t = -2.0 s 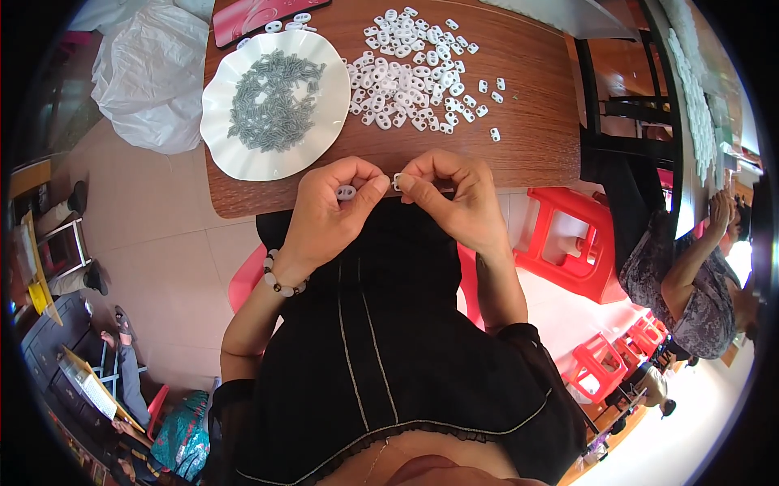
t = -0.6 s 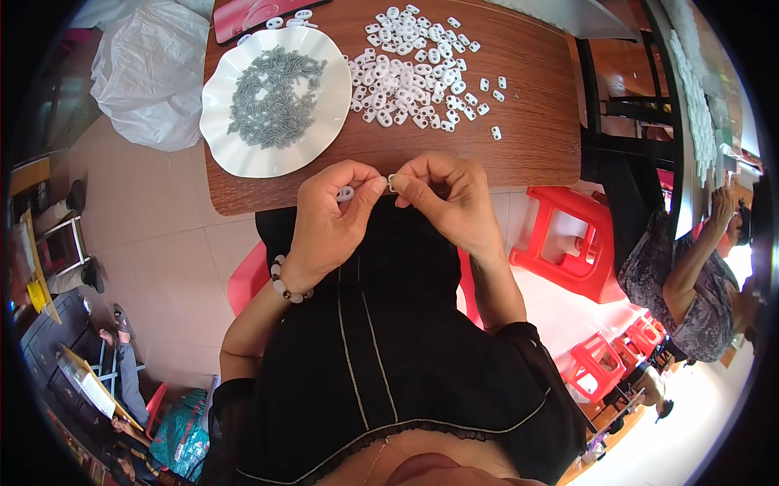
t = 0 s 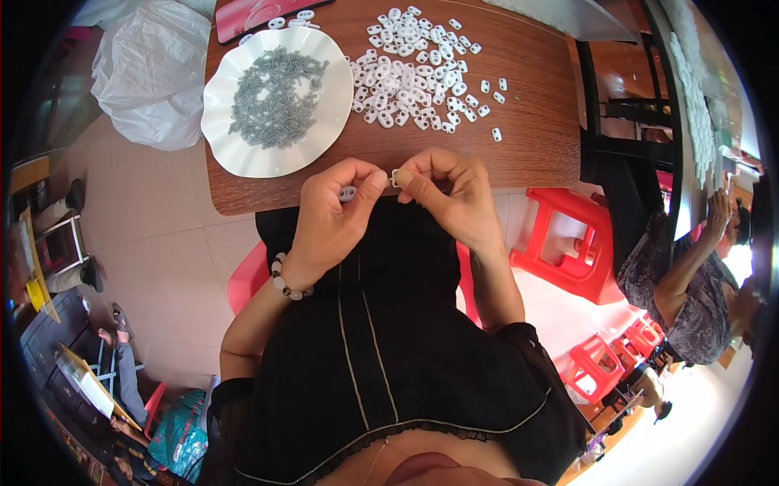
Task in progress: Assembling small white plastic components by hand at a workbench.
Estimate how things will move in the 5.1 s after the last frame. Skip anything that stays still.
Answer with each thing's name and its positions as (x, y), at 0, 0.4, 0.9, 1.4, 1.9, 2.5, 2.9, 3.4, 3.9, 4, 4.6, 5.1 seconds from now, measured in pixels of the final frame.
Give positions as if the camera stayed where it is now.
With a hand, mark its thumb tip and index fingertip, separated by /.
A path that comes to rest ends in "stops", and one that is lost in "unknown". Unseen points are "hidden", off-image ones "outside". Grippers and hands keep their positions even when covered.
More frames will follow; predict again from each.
left hand: (383, 178)/(382, 184) (383, 175)/(384, 183) (374, 158)/(385, 173) (380, 155)/(389, 172) (377, 178)/(382, 197) (364, 184)/(369, 199) (366, 186)/(368, 201) (364, 189)/(368, 207) (371, 199)/(380, 204) (373, 200)/(381, 202) (378, 192)/(384, 190) (381, 193)/(385, 193)
right hand: (403, 177)/(403, 182) (399, 176)/(401, 182) (404, 169)/(402, 172) (397, 181)/(399, 176) (399, 197)/(401, 193) (387, 208)/(381, 201) (383, 208)/(384, 200) (386, 203)/(384, 200) (390, 206)/(388, 201) (390, 207)/(387, 201) (400, 194)/(397, 182) (404, 193)/(400, 192)

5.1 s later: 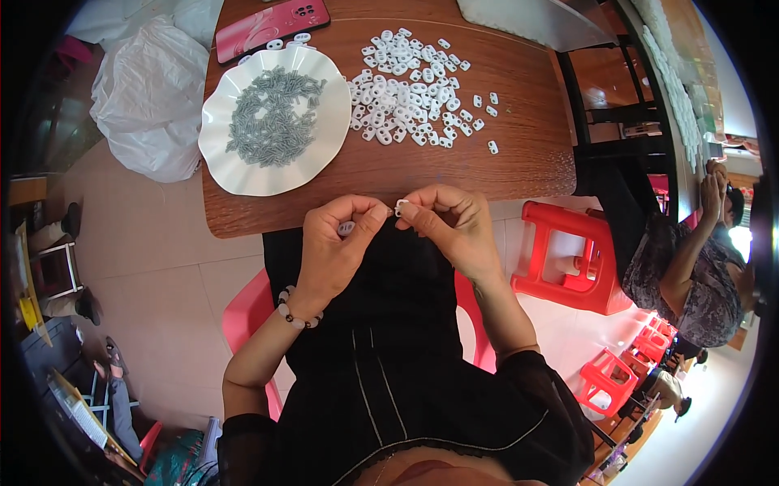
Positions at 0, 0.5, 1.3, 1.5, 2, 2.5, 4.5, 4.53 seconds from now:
white two-hole plastic insert: (400, 208) (405, 210) (401, 221) (403, 217) (406, 210) (432, 197) (514, 96) (513, 96)
white oval plastic housing: (346, 227) (350, 227) (350, 233) (352, 232) (352, 229) (353, 227) (351, 192) (351, 193)
left hand: (383, 210)/(386, 212) (387, 211)/(388, 213) (390, 219)/(385, 221) (390, 217)/(389, 219) (387, 210)/(389, 214) (390, 211)/(391, 215) (388, 172)/(385, 179) (387, 173)/(384, 179)
right hand: (407, 208)/(402, 209) (410, 212)/(406, 213) (407, 223)/(406, 225) (408, 219)/(407, 222) (411, 212)/(408, 215) (430, 199)/(429, 202) (518, 95)/(518, 100) (516, 94)/(517, 100)

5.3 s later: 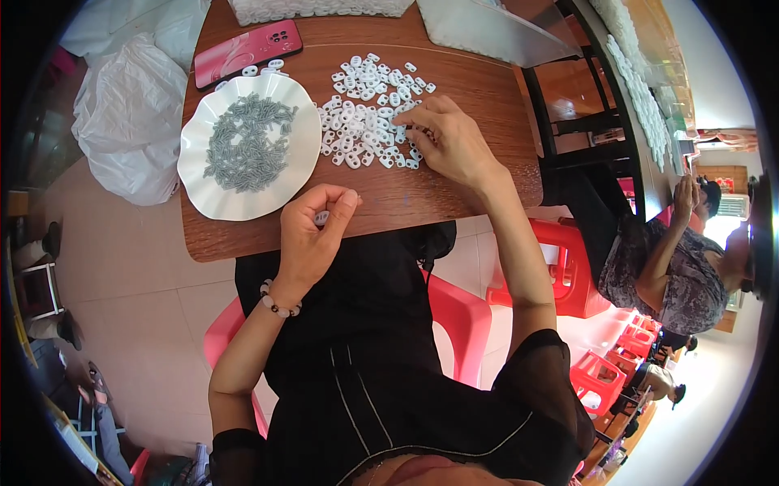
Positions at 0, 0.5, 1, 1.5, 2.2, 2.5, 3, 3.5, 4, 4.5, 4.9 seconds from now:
white two-hole plastic insert: hidden hidden hidden hidden (394, 162) (393, 188) (393, 185) (393, 183) (393, 181) (387, 185) (380, 193)
right hand: (416, 132)/(402, 119) (393, 129)/(387, 114) (399, 120)/(387, 107) (397, 164)/(390, 148) (388, 170)/(387, 161) (397, 189)/(393, 182) (403, 181)/(393, 181) (378, 192)/(368, 187) (390, 188)/(387, 174) (389, 189)/(384, 181) (386, 192)/(381, 190)

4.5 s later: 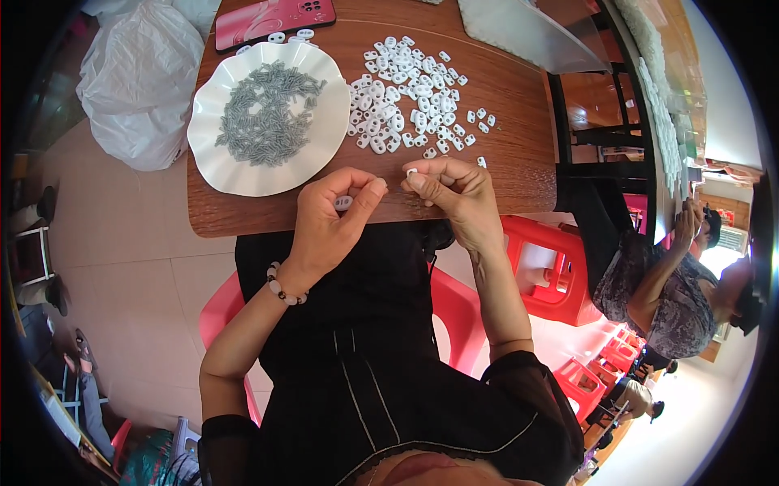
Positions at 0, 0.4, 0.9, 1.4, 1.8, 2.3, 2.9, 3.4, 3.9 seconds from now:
white oval plastic housing: (343, 203) (344, 205) (349, 208) (350, 208) (351, 209) (352, 208) (345, 241) (341, 264) hidden
white two-hole plastic insert: (411, 174) (404, 182) (402, 196) (398, 199) (396, 200) (397, 198) (392, 179) (436, 203) (428, 229)
left hand: (382, 187)/(379, 193) (379, 189)/(381, 194) (386, 195)/(384, 205) (388, 196)/(387, 205) (389, 199)/(385, 205) (388, 199)/(383, 206) (363, 174)/(374, 197) (367, 255)/(364, 251) (375, 244)/(375, 235)
right hand: (414, 178)/(408, 170) (411, 182)/(404, 178) (411, 197)/(408, 204) (409, 202)/(407, 204) (408, 202)/(406, 205) (403, 199)/(401, 206) (398, 184)/(396, 188) (445, 201)/(441, 205) (433, 229)/(432, 232)

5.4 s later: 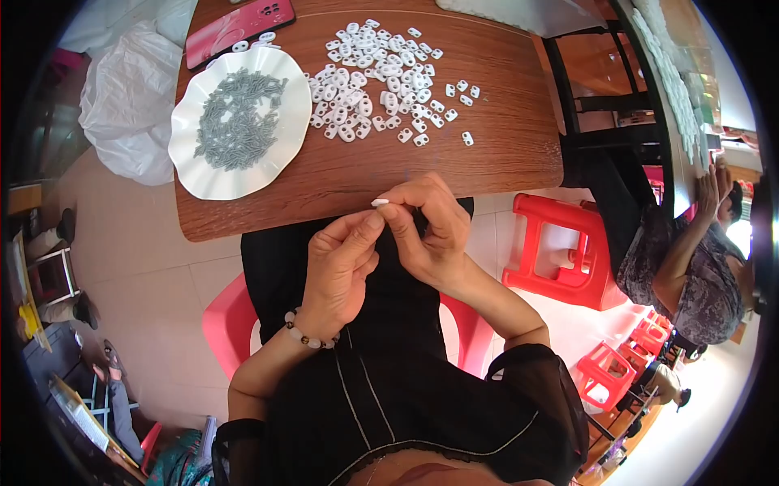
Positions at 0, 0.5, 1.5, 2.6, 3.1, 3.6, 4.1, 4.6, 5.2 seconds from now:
white oval plastic housing: hidden (332, 229) (330, 230) (329, 221) (331, 220) (336, 214) (379, 174) (408, 167) (401, 181)
white two-hole plastic insert: (380, 203) (386, 213) (381, 216) (384, 200) (381, 201) (393, 186) (428, 160) (438, 162) (443, 166)
tiny metal spring: hidden (378, 214) hidden (375, 201) (378, 193) (382, 186) (418, 155) hidden hidden
left hand: (375, 219)/(383, 215) (368, 213)/(374, 213) (371, 215)/(371, 218) (356, 197)/(372, 203) (366, 201)/(371, 209) (339, 190)/(369, 186) (378, 163)/(375, 127) (409, 174)/(403, 138) (396, 179)/(405, 157)
right hand: (387, 204)/(391, 200) (393, 211)/(395, 218) (386, 214)/(389, 221) (389, 199)/(391, 205) (386, 201)/(388, 207) (399, 186)/(398, 192) (436, 162)/(426, 167) (451, 165)/(438, 166) (455, 169)/(445, 173)

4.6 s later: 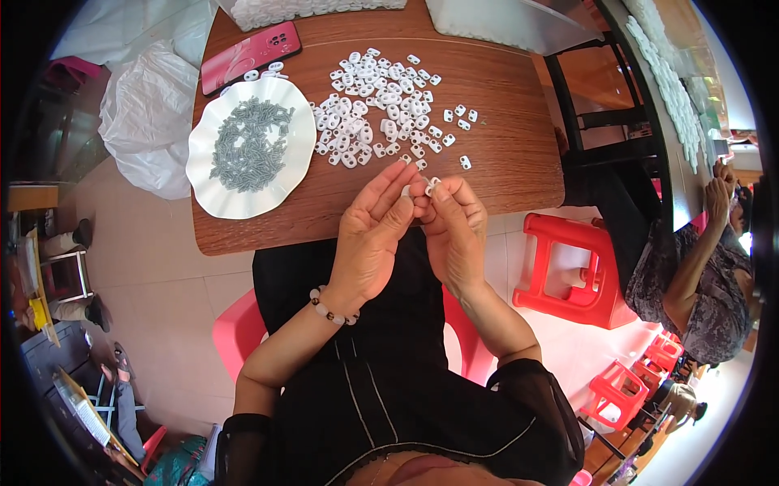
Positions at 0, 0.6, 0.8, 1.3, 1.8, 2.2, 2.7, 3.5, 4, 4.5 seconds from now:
white oval plastic housing: (405, 192) (398, 205) (397, 209) (406, 215) (391, 208) (381, 205) (384, 206) (386, 216) (390, 233) (391, 238)
white two-hole plastic insert: (432, 187) (436, 191) (438, 192) (436, 195) (425, 202) (404, 217) (404, 215) (397, 219) (397, 242) (400, 245)
left hand: (404, 199)/(401, 164) (393, 204)/(403, 182) (394, 207)/(400, 183) (399, 218)/(407, 205) (379, 212)/(391, 199) (366, 210)/(383, 201) (367, 209)/(383, 200) (378, 225)/(385, 209) (382, 237)/(388, 227) (380, 241)/(390, 235)
right hand: (444, 189)/(432, 191) (448, 194)/(438, 198) (450, 192)/(441, 197) (448, 197)/(436, 198) (436, 203)/(428, 209) (412, 218)/(409, 224) (411, 216)/(410, 223) (403, 224)/(400, 227) (395, 245)/(382, 204) (399, 261)/(378, 223)

